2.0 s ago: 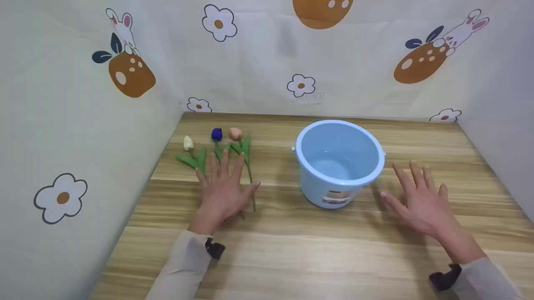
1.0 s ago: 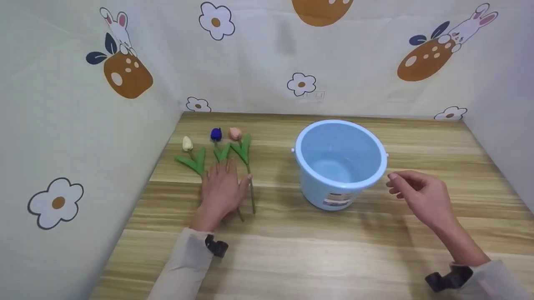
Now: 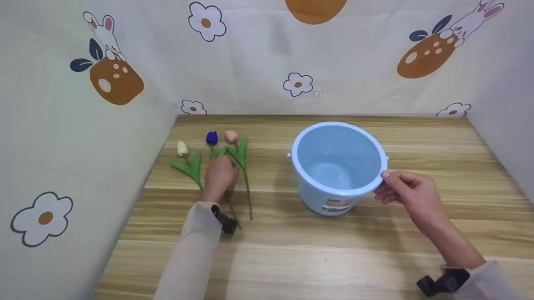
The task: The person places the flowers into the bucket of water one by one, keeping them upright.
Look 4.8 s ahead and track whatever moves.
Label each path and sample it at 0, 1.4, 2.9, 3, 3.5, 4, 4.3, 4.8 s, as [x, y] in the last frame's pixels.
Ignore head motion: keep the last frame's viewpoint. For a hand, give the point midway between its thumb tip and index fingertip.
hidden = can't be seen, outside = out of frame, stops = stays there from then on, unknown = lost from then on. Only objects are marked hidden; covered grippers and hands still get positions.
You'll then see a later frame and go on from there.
pink tulip: [242, 162] [243, 155] [246, 151] [246, 149] [247, 147] [251, 141] [253, 138] [252, 136]
left hand: [229, 174] [237, 167] [243, 159] [244, 158] [245, 155] [249, 149] [251, 146] [251, 144]

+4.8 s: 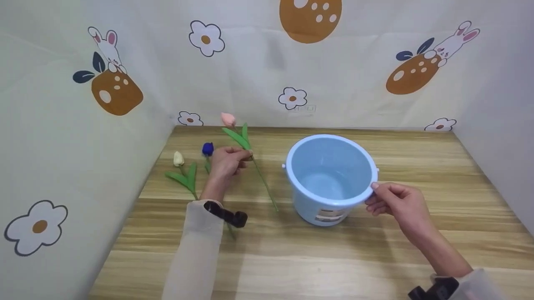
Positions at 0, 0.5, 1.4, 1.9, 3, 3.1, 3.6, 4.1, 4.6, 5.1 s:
pink tulip: [248, 147] [248, 145] [249, 139] [250, 134] [257, 129] [257, 128] [262, 126] [270, 123] [281, 126] [293, 129]
left hand: [247, 155] [247, 153] [249, 148] [250, 142] [257, 137] [257, 137] [261, 134] [271, 133] [281, 135] [291, 138]

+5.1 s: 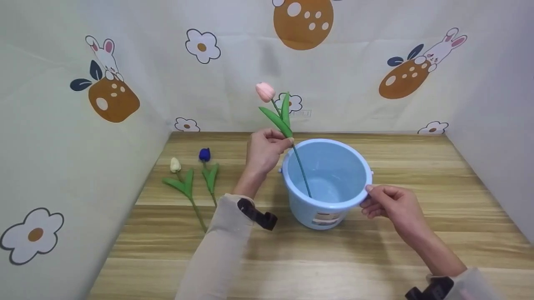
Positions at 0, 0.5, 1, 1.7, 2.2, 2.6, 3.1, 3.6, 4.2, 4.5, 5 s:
pink tulip: [288, 133] [297, 134] [307, 135] [323, 140] [328, 147] [332, 151] [333, 155] [333, 160] [335, 162] stops
left hand: [287, 142] [295, 143] [304, 144] [319, 150] [325, 157] [327, 161] [328, 165] [328, 170] stops

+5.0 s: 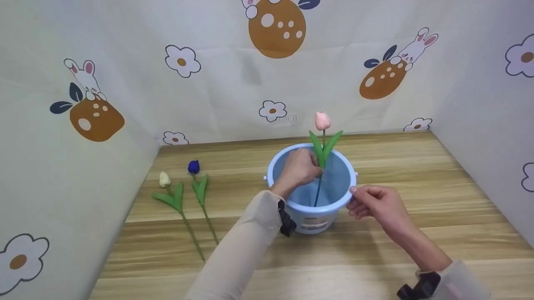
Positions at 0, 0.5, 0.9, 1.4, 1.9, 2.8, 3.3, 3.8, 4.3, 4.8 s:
left hand: [316, 175] [315, 176] [314, 174] [312, 174] [304, 167] [269, 161] [253, 163] [238, 168] [224, 173] [215, 179]

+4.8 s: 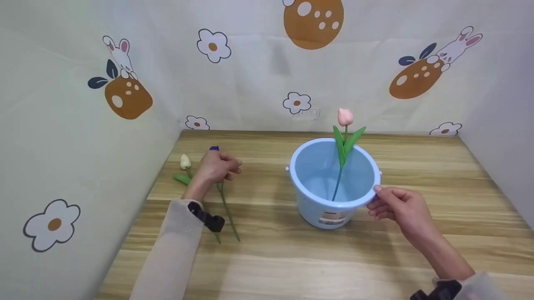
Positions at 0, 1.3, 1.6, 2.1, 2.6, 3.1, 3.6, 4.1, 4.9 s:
blue tulip: [219, 183] [219, 183] [219, 183] [219, 183] [219, 183] [224, 177] [221, 178] [219, 180] [227, 175]
left hand: [236, 166] [218, 183] [216, 188] [211, 191] [213, 190] [214, 190] [214, 190] [214, 191] [221, 185]

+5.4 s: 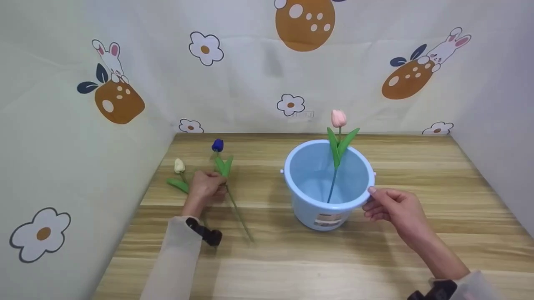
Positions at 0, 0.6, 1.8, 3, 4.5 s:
blue tulip: [225, 176] [231, 170] [241, 158] [247, 150] [250, 143]
left hand: [221, 182] [226, 175] [237, 164] [243, 157] [248, 149]

